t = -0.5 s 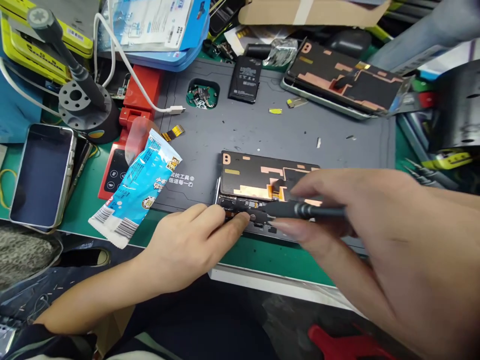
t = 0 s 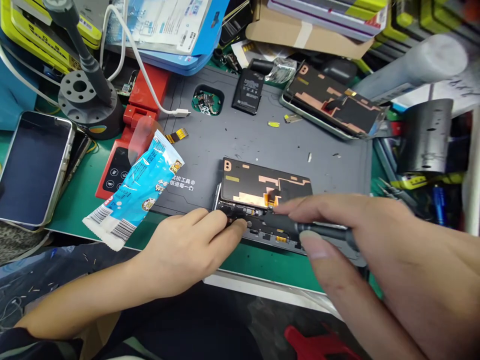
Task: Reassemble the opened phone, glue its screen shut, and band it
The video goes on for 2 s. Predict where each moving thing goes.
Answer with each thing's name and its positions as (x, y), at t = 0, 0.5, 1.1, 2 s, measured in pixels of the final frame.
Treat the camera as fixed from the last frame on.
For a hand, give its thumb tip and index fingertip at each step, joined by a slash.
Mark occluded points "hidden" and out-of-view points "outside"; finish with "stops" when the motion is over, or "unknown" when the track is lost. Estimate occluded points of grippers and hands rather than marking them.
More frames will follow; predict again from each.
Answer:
gray precision screwdriver: hidden (298, 236) (372, 231) outside

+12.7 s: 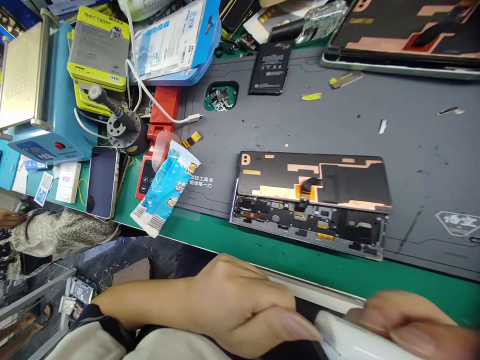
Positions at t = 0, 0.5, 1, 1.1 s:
white and blue glue tube: (371, 344) (353, 328) (366, 294) (357, 286)
small black glue cap: hidden (266, 295) (205, 247) (214, 253)
left hand: (330, 350)/(286, 332) (278, 316)/(267, 303) (205, 253)/(212, 258) (209, 256)/(215, 262)

